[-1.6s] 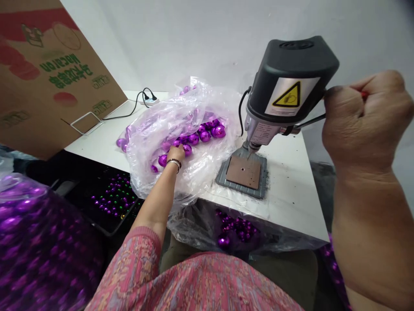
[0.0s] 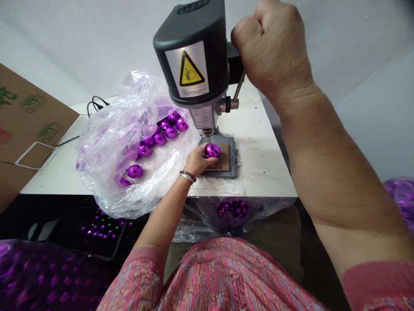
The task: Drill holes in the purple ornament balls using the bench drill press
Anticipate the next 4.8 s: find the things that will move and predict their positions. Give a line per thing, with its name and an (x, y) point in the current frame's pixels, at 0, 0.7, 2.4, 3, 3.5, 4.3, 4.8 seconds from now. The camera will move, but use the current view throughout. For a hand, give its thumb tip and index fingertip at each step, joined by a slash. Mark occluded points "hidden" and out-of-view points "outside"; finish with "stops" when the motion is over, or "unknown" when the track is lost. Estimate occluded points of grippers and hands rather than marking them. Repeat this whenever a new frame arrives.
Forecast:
shiny purple ornament ball: (135, 171) (135, 171) (133, 171) (203, 153) (210, 151) (213, 151) (214, 151)
drill press lever with red knob: (241, 79) (243, 119) (250, 78) (245, 73) (243, 77) (243, 108) (241, 121)
left hand: (217, 159)/(212, 144) (218, 160)/(213, 146) (135, 175)/(138, 167) (207, 155)/(204, 150) (213, 156)/(209, 146) (216, 159)/(211, 145) (217, 159)/(210, 145)
right hand: (247, 18)/(260, 34) (236, 127)/(241, 125) (250, 49)/(255, 64) (245, 27)/(257, 43) (245, 22)/(262, 36) (238, 102)/(247, 105) (238, 131)/(240, 128)

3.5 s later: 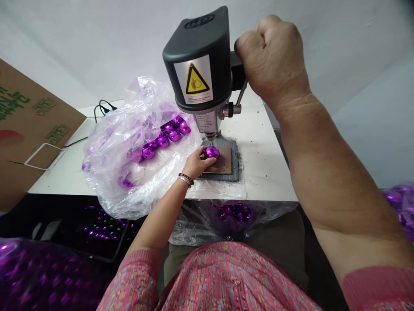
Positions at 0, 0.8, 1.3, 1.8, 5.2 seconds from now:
drill press lever with red knob: (245, 85) (244, 114) (243, 126) (241, 131) (250, 106)
clear plastic bag of purple balls: (141, 150) (141, 150) (141, 150) (141, 150) (131, 141)
left hand: (215, 159)/(211, 149) (219, 162)/(213, 148) (219, 162)/(213, 148) (219, 163)/(213, 147) (155, 144)/(156, 134)
right hand: (246, 34)/(263, 48) (240, 108)/(249, 111) (240, 135)/(242, 133) (239, 144)/(242, 142) (243, 92)/(255, 102)

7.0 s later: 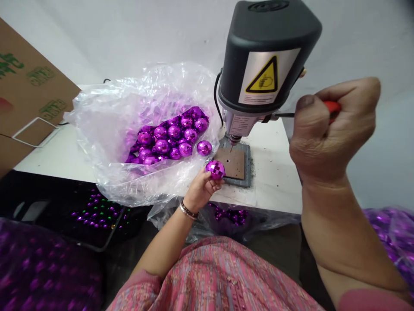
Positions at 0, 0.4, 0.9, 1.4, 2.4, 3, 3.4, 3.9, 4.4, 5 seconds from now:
shiny purple ornament ball: (215, 170) (220, 160) (222, 155) (228, 156) (230, 157) (229, 156) (227, 163) hidden hidden hidden
shiny purple ornament ball: (204, 148) (204, 148) (204, 148) (204, 148) (204, 148) (204, 148) (204, 148) (204, 150) (214, 154) (223, 156)
drill press lever with red knob: (299, 114) (301, 86) (297, 89) (300, 90) (282, 134) (277, 139) (301, 106) (297, 110) (301, 101) (296, 90)
left hand: (212, 171)/(215, 167) (224, 161)/(216, 153) (228, 158)/(220, 150) (233, 163)/(224, 147) (234, 163)/(228, 151) (234, 163)/(229, 153) (231, 174)/(231, 157) (207, 154)/(202, 141) (216, 162)/(211, 147) (227, 160)/(222, 151)
right hand: (314, 94)/(306, 106) (319, 38)/(333, 60) (317, 31)/(340, 52) (315, 42)/(338, 59) (277, 146)/(281, 143) (272, 152)/(277, 152) (310, 83)/(311, 95) (303, 86)/(308, 94) (308, 68)/(321, 84) (316, 36)/(337, 54)

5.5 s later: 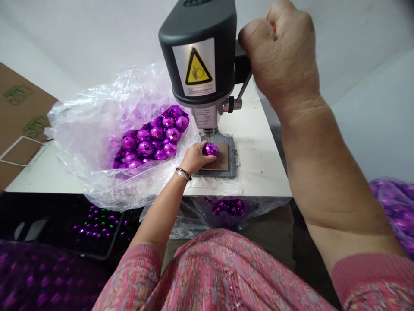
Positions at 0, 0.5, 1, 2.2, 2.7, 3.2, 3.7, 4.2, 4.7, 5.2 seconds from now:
shiny purple ornament ball: (210, 150) (213, 151) (213, 151) (215, 183) hidden hidden hidden hidden hidden hidden
shiny purple ornament ball: (170, 149) (170, 149) (170, 149) (170, 149) (171, 145) (205, 150) (203, 151) (207, 151) (205, 150) (212, 152)
drill press lever with red knob: (248, 78) (247, 97) (245, 121) (254, 90) (252, 91) (249, 76) stops
left hand: (215, 157)/(212, 144) (218, 159)/(212, 142) (218, 159)/(213, 142) (198, 165)/(200, 150) (178, 152)/(171, 141) (209, 154)/(201, 149) (206, 153)/(202, 146) (209, 160)/(208, 141) (209, 151)/(205, 146) (217, 158)/(211, 143)
right hand: (253, 22)/(271, 38) (247, 74)/(260, 84) (243, 129)/(246, 128) (254, 60)/(255, 72) (253, 54)/(256, 73) (253, 22)/(272, 40) (252, 14)/(270, 34) (252, 15)/(271, 33) (252, 14)/(272, 32) (251, 14)/(275, 31)

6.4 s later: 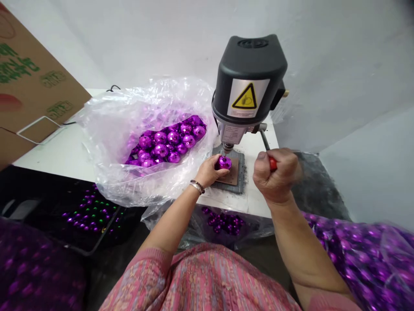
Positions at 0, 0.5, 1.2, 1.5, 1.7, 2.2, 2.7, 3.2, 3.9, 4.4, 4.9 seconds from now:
shiny purple ornament ball: (189, 141) (189, 141) (188, 139) (202, 149) (210, 161) (218, 162) (223, 162) (223, 163) (224, 164) (226, 175) hidden
drill press lever with red knob: (267, 145) (276, 132) (281, 122) (283, 110) (281, 102) (280, 105) (281, 104) (270, 141) (265, 146) (286, 112) (285, 113)
left hand: (227, 170)/(225, 156) (227, 171)/(226, 160) (194, 143)/(186, 139) (202, 150)/(203, 145) (212, 162)/(211, 157) (222, 167)/(219, 157) (226, 171)/(223, 154) (227, 172)/(223, 154) (227, 171)/(223, 155) (216, 185)/(226, 166) (165, 156)/(162, 142)
right hand: (262, 154)/(264, 155) (278, 127)/(279, 133) (282, 105)/(288, 114) (290, 83)/(297, 98) (291, 67)/(305, 83) (294, 63)/(308, 79) (293, 67)/(308, 80) (263, 146)/(268, 146) (260, 157)/(262, 159) (289, 84)/(292, 99) (291, 88)/(291, 102)

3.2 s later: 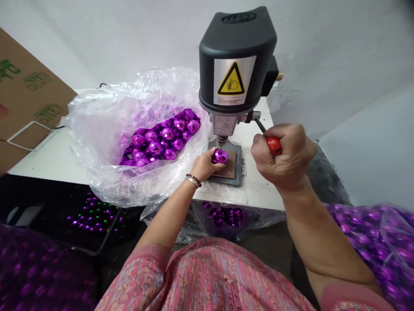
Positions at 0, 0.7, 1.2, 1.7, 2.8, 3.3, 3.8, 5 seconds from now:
shiny purple ornament ball: (220, 157) (220, 158) (221, 169) hidden hidden hidden hidden hidden
shiny purple ornament ball: (155, 149) (155, 149) (155, 149) (151, 148) (216, 154) (220, 156) stops
drill press lever with red knob: (264, 130) (259, 136) (279, 97) (279, 98) (273, 90) (273, 90) (266, 128) (270, 122)
left hand: (224, 166)/(220, 148) (224, 165)/(219, 149) (214, 180)/(222, 159) (160, 154)/(156, 140) (219, 158)/(216, 150) (223, 165)/(218, 148) stops
right hand: (256, 136)/(262, 136) (254, 148)/(257, 150) (282, 65)/(285, 82) (283, 69)/(284, 86) (284, 36)/(300, 57) (285, 39)/(299, 59) (264, 129)/(265, 132) (271, 116)/(273, 120)

